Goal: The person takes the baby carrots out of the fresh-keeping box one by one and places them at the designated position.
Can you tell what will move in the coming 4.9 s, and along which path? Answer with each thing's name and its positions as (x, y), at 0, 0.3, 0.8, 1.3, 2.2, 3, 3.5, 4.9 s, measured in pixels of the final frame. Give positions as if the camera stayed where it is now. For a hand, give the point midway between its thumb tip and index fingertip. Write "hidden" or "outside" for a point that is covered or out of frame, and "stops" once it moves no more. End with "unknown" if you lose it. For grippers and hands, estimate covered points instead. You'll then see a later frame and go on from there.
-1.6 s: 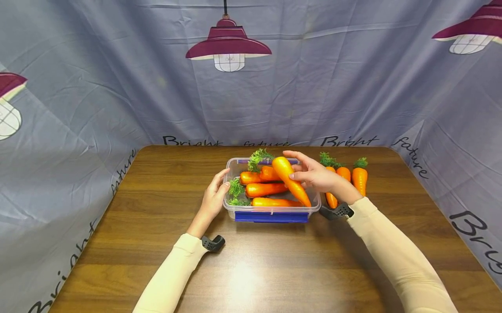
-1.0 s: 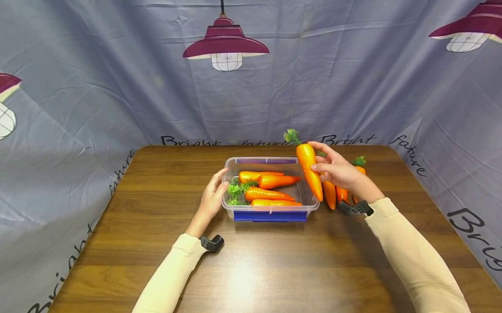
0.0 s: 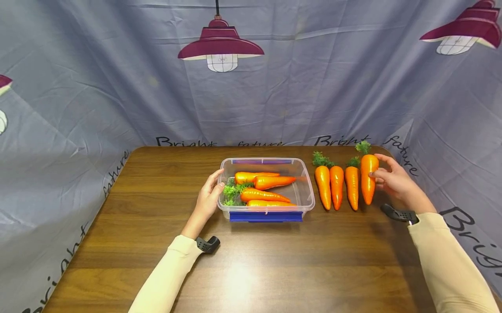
orange carrot with green top: (369, 176) (368, 179) (365, 183) (365, 184) (362, 184) stops
right hand: (378, 165) (376, 169) (372, 174) (374, 174) (373, 174) (374, 164) (324, 156) (254, 195)

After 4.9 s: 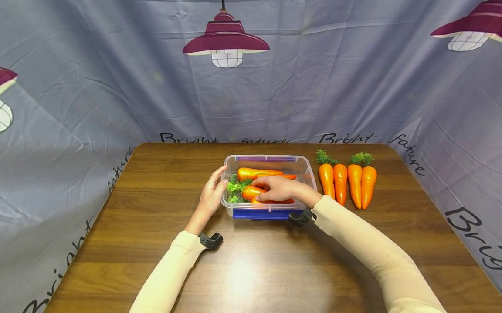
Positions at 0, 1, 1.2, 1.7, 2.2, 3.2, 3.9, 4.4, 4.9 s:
orange carrot with green top: (258, 193) (264, 194) (265, 193) (274, 182) (305, 162) (346, 214) (348, 225) (342, 229) (342, 229)
right hand: (258, 193) (264, 191) (265, 191) (271, 175) (305, 148) (350, 198) (352, 210) stops

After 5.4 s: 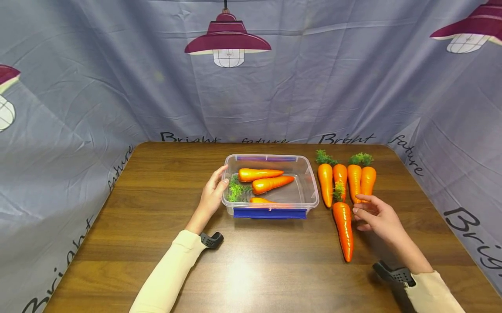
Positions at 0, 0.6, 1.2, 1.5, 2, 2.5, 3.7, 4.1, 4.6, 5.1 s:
orange carrot with green top: (265, 202) (265, 202) (265, 202) (265, 202) (262, 201) (263, 201) (292, 173) (317, 163) (351, 181) (366, 209)
right hand: (358, 204) (328, 168) (275, 190) (268, 200) (264, 203) (262, 205) (291, 159) (320, 145) (356, 165) (372, 194)

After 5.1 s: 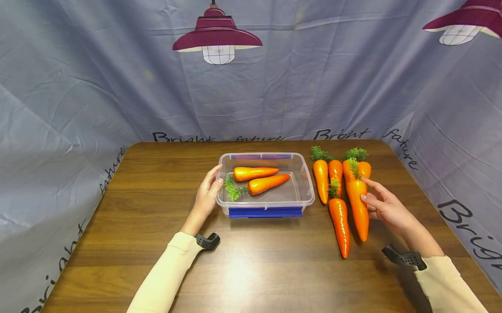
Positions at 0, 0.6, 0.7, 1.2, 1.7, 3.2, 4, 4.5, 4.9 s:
orange carrot with green top: (359, 207) (358, 221) (357, 220) (352, 221) (351, 227) stops
orange carrot with green top: (267, 183) (267, 183) (267, 183) (267, 183) (267, 183) (267, 183) (256, 185) (264, 193) (265, 195)
right hand: (367, 190) (363, 201) (363, 201) (366, 203) (370, 199) (278, 165) (261, 180) (260, 193) (261, 193)

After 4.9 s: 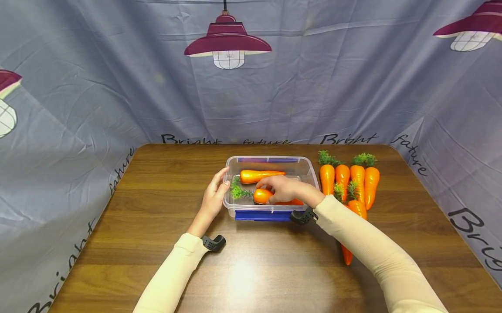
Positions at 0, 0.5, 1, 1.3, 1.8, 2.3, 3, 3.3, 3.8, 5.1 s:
orange carrot with green top: (272, 198) (272, 198) (280, 188) (291, 177) (331, 166) (372, 201) (381, 230) (382, 237) (380, 227) (380, 227)
right hand: (267, 197) (266, 196) (275, 182) (288, 166) (332, 149) (375, 183) (384, 214) (387, 212) (391, 209) (291, 164)

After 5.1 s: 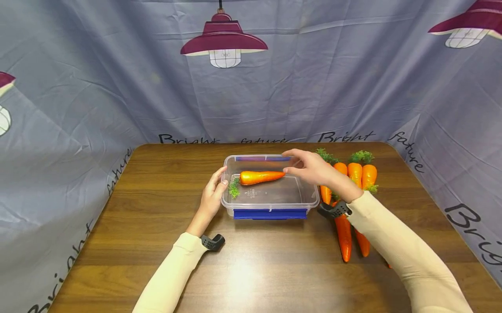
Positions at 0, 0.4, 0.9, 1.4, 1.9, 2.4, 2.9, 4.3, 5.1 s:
orange carrot with green top: (260, 177) (260, 177) (251, 177) (254, 192) (255, 193) (260, 188) (302, 169) (402, 218) (393, 227)
right hand: (289, 163) (259, 172) (251, 179) (251, 189) (251, 192) (253, 183) (294, 154) (401, 199) (396, 208)

